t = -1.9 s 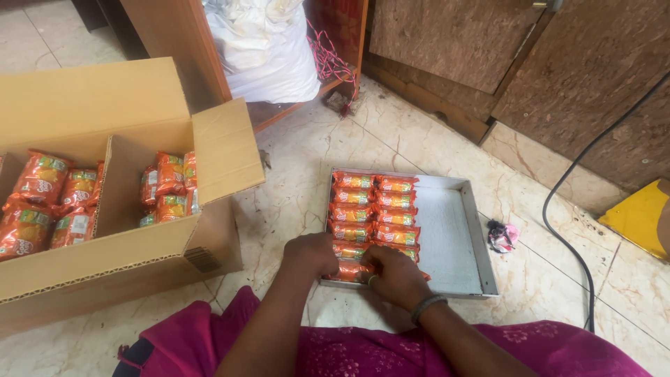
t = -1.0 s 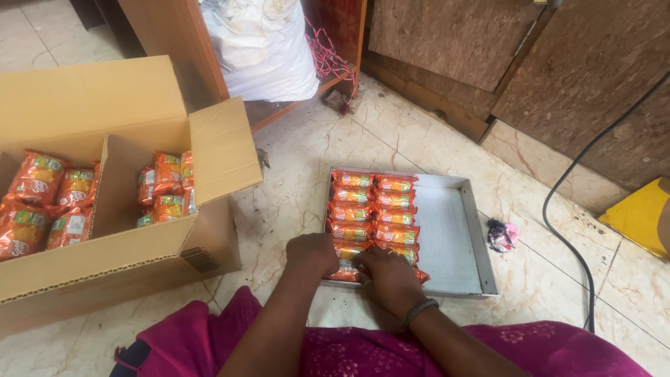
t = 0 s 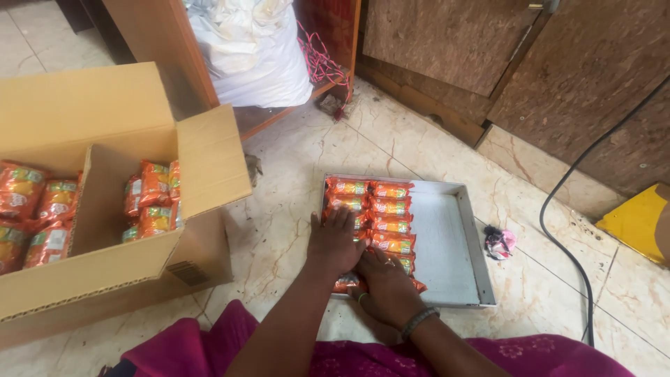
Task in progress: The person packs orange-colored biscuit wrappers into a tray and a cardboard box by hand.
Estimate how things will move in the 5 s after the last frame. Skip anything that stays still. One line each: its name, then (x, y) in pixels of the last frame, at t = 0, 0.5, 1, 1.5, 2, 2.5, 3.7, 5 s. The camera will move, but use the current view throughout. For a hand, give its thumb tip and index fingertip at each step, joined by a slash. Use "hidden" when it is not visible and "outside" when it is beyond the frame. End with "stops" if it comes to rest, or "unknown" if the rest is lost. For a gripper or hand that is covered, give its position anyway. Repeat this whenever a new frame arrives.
orange and silver biscuit packet: (347, 284) (337, 282) (330, 284) (324, 288) (273, 300) stops
left hand: (365, 242)/(350, 209) (355, 249)/(342, 219) (332, 238)/(324, 217) (300, 187)/(299, 164) (76, 99)/(98, 85) outside/(4, 136) (118, 158)/(129, 171) (134, 164)/(145, 190)
right hand: (354, 290)/(352, 261) (351, 292)/(350, 259) (350, 289)/(345, 260) (343, 271)/(339, 259) (180, 236)/(178, 221) (84, 307)/(54, 296) (79, 215)/(95, 184) (102, 213)/(121, 162)

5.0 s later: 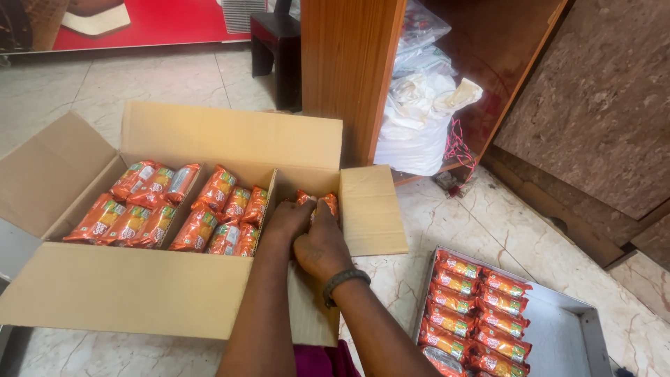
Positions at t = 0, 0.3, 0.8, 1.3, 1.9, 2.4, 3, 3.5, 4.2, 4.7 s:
orange biscuit packet: (311, 213) (311, 213) (311, 213) (311, 213) (311, 213) (314, 202) (315, 193) (326, 189) (312, 200) (404, 228)
left hand: (315, 198)/(309, 219) (320, 204)/(307, 219) (313, 187)/(309, 181) (185, 180)/(221, 173) (286, 174)/(292, 169) (329, 214)/(305, 209) (330, 200)/(300, 201) (308, 190)/(310, 193) (311, 197)/(307, 199) (392, 232)/(389, 207)
right hand: (306, 235)/(323, 198) (312, 233)/(311, 205) (320, 235)/(329, 199) (325, 233)/(324, 196) (328, 201)/(330, 199) (331, 193)/(317, 199) (328, 199)/(331, 195) (338, 198)/(334, 190) (312, 215)/(311, 197) (409, 249)/(403, 226)

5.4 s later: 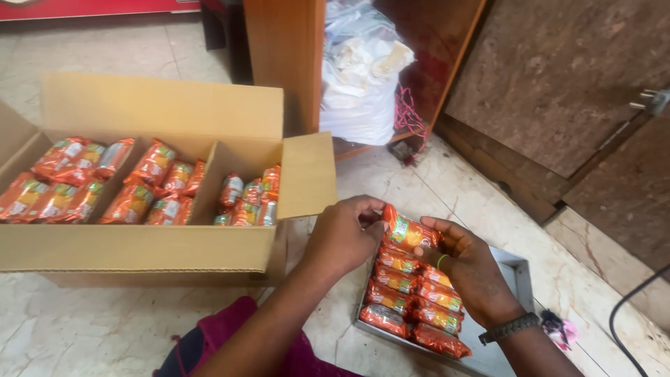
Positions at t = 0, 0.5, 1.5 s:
orange biscuit packet: (410, 232) (449, 267) (511, 265)
left hand: (385, 225)/(385, 210) (440, 286)/(436, 275) (505, 265)/(489, 252)
right hand: (418, 252)/(416, 227) (470, 271)/(468, 245) (511, 281)/(508, 259)

